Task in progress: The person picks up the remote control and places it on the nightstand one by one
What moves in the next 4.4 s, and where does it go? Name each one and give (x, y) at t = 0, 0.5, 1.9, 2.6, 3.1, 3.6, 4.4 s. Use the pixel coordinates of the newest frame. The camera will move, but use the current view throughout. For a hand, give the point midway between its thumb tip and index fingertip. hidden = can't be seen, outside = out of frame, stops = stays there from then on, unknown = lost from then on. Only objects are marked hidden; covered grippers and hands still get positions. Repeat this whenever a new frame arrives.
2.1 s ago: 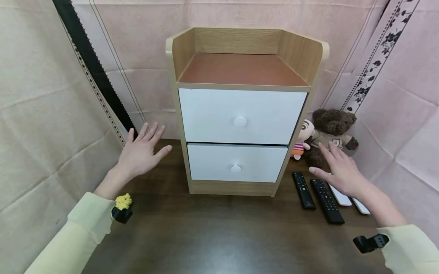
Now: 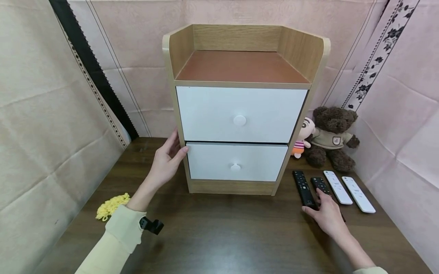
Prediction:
black remote with green button: (303, 189) (303, 189) (304, 190) (309, 186) (315, 174) (326, 163) (340, 149)
right hand: (309, 198) (309, 200) (310, 203) (315, 197) (325, 190) (337, 183) (353, 174)

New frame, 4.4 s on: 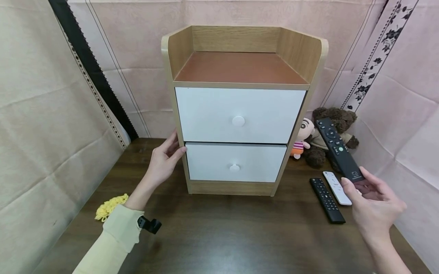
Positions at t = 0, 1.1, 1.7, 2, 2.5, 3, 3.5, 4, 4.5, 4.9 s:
black remote with green button: (339, 149) (319, 123) (286, 95) (274, 80) (248, 66) (225, 59) (212, 63) (212, 66) (209, 66) (206, 66)
right hand: (352, 174) (335, 148) (302, 119) (287, 106) (258, 85) (231, 73) (213, 72) (206, 75) (203, 75) (201, 74)

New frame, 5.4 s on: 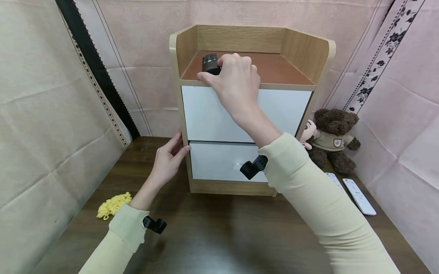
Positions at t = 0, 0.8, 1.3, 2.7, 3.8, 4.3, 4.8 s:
right hand: (207, 72) (225, 71) (283, 107) (341, 182) (338, 212) (335, 216) (336, 218)

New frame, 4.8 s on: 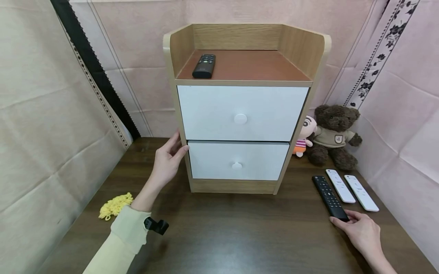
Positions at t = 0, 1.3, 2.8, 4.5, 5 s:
black remote with many buttons: (330, 198) (335, 197) (354, 172) (344, 138) (317, 119)
right hand: (337, 215) (345, 212) (367, 190) (363, 170) (340, 148)

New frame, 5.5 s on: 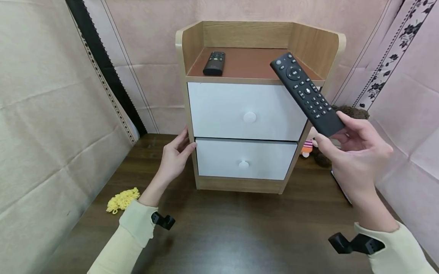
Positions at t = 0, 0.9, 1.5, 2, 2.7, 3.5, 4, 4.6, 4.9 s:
black remote with many buttons: (307, 94) (268, 63) (251, 52) (248, 60) (243, 60) stops
right hand: (327, 123) (280, 80) (254, 63) (244, 64) (238, 69) (266, 61) (331, 71) (384, 101) (387, 126)

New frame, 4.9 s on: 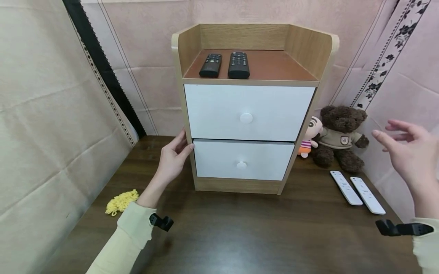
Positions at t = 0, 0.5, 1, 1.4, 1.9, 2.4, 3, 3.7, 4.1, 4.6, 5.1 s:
white remote control: (346, 188) (346, 188) (346, 188) (346, 188) (345, 187) (345, 187) (347, 186) (353, 182) (351, 174) (346, 158) (350, 141)
right hand: (382, 126) (362, 168) (353, 185) (353, 192) (352, 195) (351, 198) (356, 196) (364, 193) (359, 185) (356, 171) (361, 157)

